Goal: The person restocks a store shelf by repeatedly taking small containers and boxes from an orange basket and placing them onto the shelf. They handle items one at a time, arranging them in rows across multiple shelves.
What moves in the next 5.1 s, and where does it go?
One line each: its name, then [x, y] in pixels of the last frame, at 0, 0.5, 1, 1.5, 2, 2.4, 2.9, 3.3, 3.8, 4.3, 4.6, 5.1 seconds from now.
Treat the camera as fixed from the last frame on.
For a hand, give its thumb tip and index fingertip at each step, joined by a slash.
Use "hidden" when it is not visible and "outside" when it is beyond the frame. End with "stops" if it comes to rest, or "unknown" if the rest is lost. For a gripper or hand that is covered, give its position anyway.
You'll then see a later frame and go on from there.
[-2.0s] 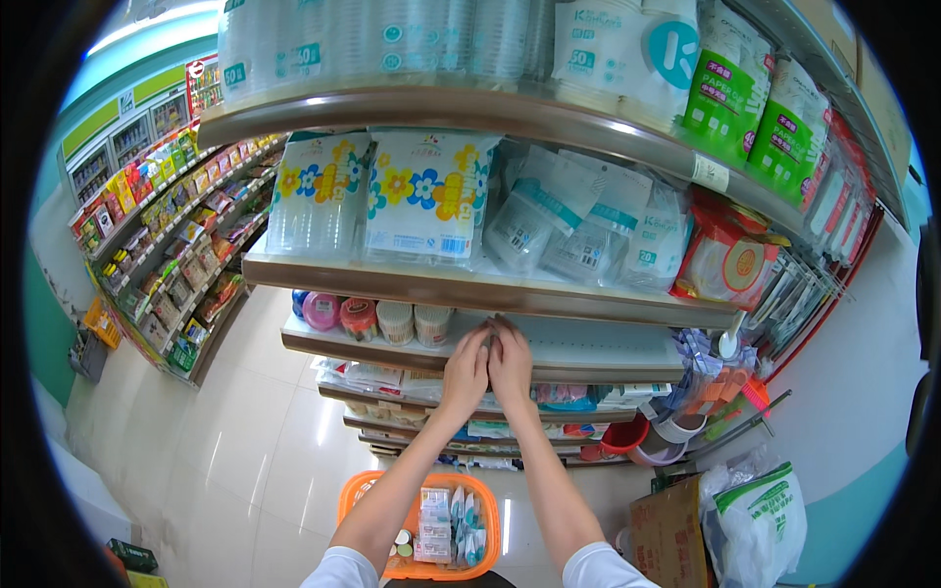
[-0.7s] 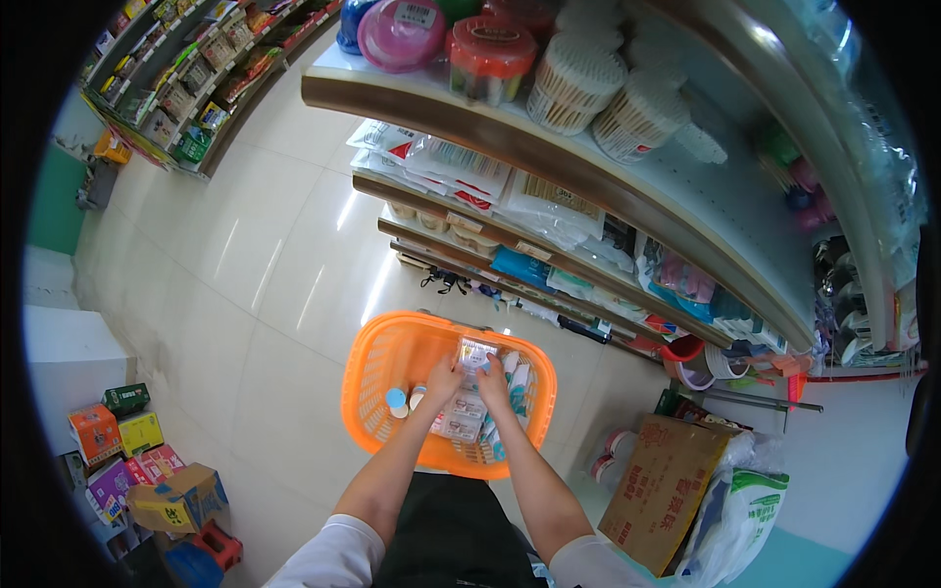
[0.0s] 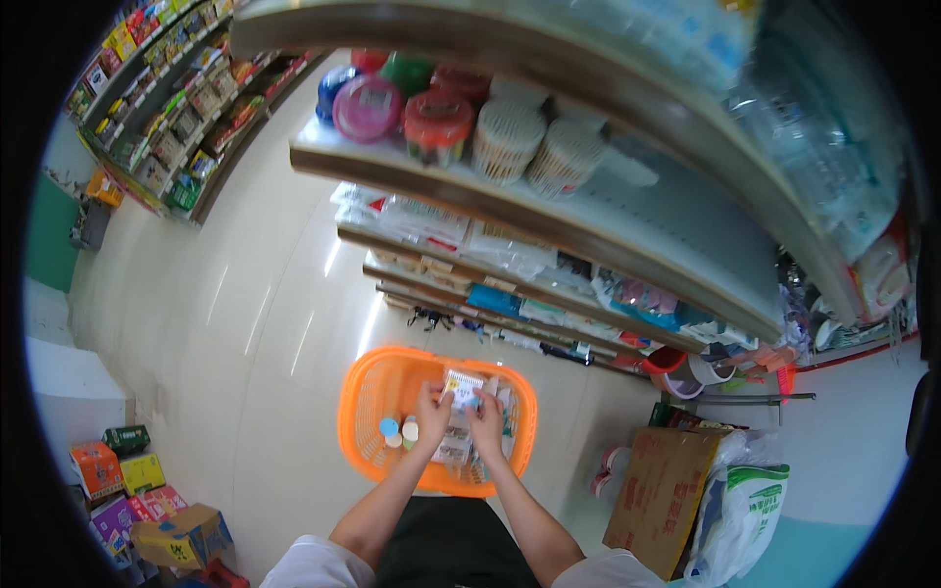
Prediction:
cotton swab pack with white and blue label: [463, 390] [598, 318] [645, 194] [643, 182] [641, 169] [639, 159] stops
cotton swab pack with white, blue and yellow label: hidden hidden [462, 387] [462, 387] [462, 387] [462, 387] [462, 387] [463, 383] [462, 386] [462, 385] [463, 380] [516, 359]
left hand: [450, 393]/[442, 387] [549, 336]/[548, 299] [619, 190]/[617, 163] [624, 198]/[634, 157] [630, 206]/[644, 174] [518, 400]/[521, 391] [452, 443]/[448, 444] [447, 403]/[439, 391] [451, 398]/[442, 385] [454, 398]/[445, 383] [457, 390]/[451, 374] [495, 378]/[479, 356]
right hand: [468, 408]/[475, 391] [586, 356]/[603, 338] [645, 191]/[656, 171] [629, 202]/[652, 170] [637, 210]/[654, 180] [527, 393]/[524, 389] [461, 451]/[462, 450] [468, 406]/[468, 390] [463, 404]/[469, 388] [467, 392]/[481, 374] [470, 393]/[477, 379] [516, 391]/[560, 363]

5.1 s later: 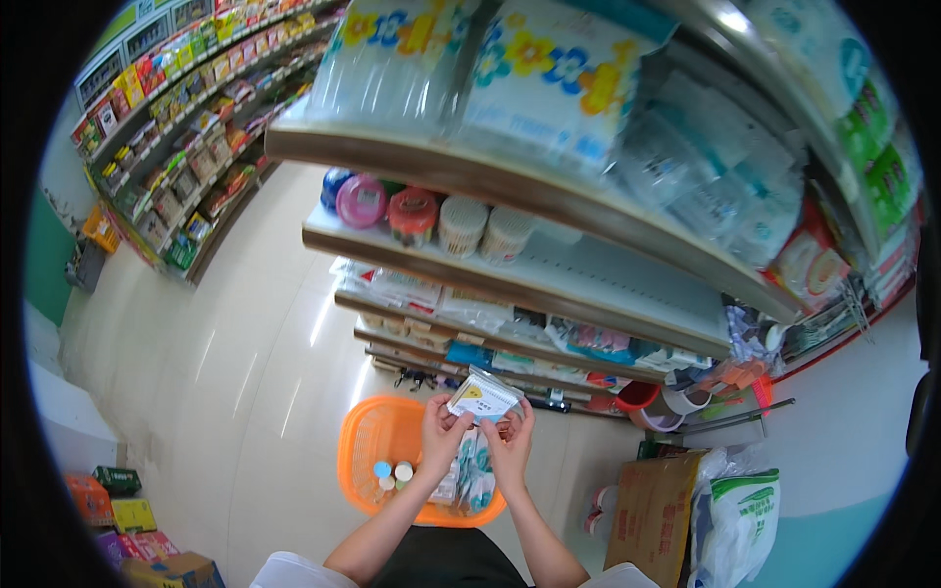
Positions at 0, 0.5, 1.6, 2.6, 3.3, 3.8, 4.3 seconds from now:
cotton swab pack with white, blue and yellow label: [484, 397] [568, 282] hidden hidden hidden hidden [551, 224]
left hand: [468, 413]/[453, 397] [536, 311]/[527, 278] [563, 240]/[566, 223] [567, 247]/[565, 220] [550, 292]/[553, 242] [557, 273]/[552, 229] [567, 328]/[573, 292]
right hand: [485, 422]/[521, 398] [571, 310]/[598, 290] [577, 235]/[587, 223] [599, 209]/[596, 201] [562, 248]/[567, 233] [566, 226]/[576, 208] [574, 295]/[590, 266]

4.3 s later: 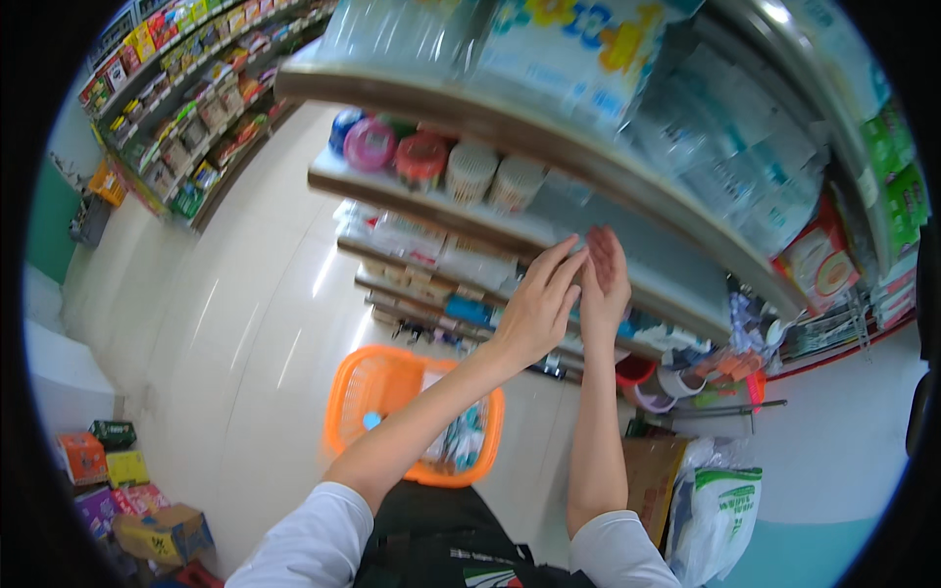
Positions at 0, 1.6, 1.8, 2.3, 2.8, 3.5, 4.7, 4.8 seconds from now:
small clear plastic box with printed label: hidden [434, 428] [435, 429] [434, 430] [433, 433] [434, 434] [716, 312] [719, 302]
left hand: [574, 289]/[584, 252] [424, 441]/[415, 420] [424, 442]/[418, 422] [422, 443]/[418, 425] [421, 446]/[418, 428] [421, 440]/[419, 427] [698, 310]/[698, 294] [698, 302]/[703, 287]
right hand: [584, 257]/[604, 230] [455, 442]/[463, 426] [450, 444]/[458, 425] [449, 445]/[457, 427] [450, 447]/[457, 429] [446, 443]/[455, 427] [709, 332]/[731, 318] [713, 323]/[734, 308]

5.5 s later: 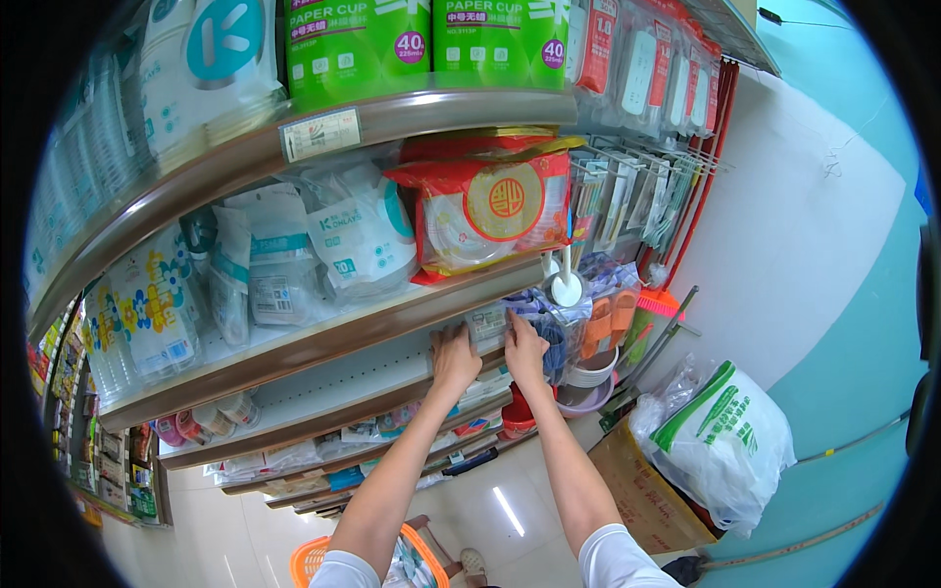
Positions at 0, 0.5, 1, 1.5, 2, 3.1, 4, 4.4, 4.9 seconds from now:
small clear plastic box with printed label: hidden hidden hidden hidden outside [388, 554] [506, 334] [492, 316] [492, 319]
left hand: [472, 348]/[466, 324] [476, 347]/[472, 325] [477, 352]/[474, 329] [461, 442]/[462, 424] [380, 587]/[379, 587] [379, 569]/[370, 559] [493, 347]/[478, 335] [483, 329]/[470, 318] [481, 333]/[468, 325]
right hand: [510, 333]/[511, 311] [516, 335]/[522, 307] [515, 337]/[521, 309] [465, 437]/[466, 416] [416, 581]/[422, 583] [409, 561]/[407, 541] [518, 337]/[523, 320] [506, 320]/[510, 302] [507, 326]/[515, 297]

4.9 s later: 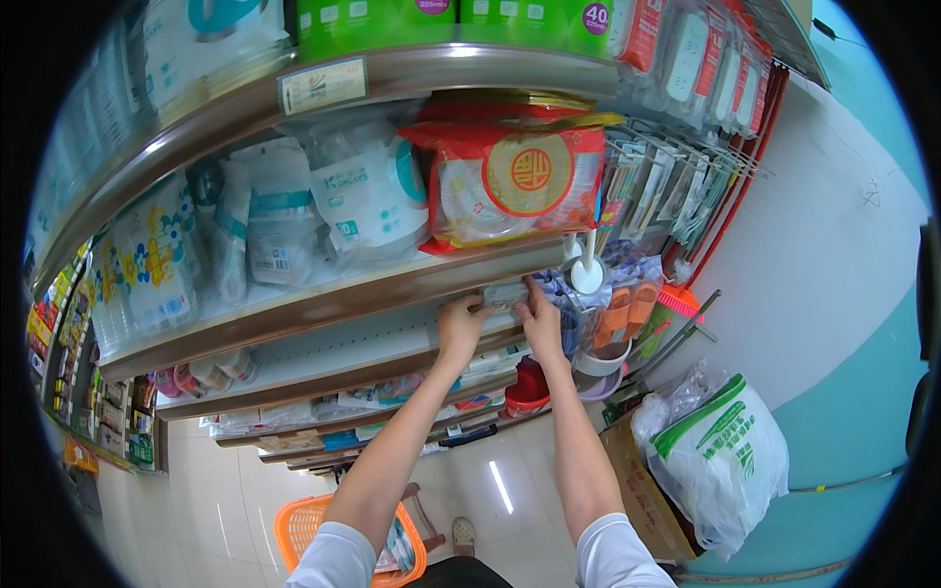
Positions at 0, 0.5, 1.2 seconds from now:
left hand: [492, 309]/[479, 298] [440, 449]/[440, 447] [371, 558]/[359, 543]
right hand: [520, 305]/[531, 275] [453, 444]/[449, 439] [403, 551]/[399, 533]

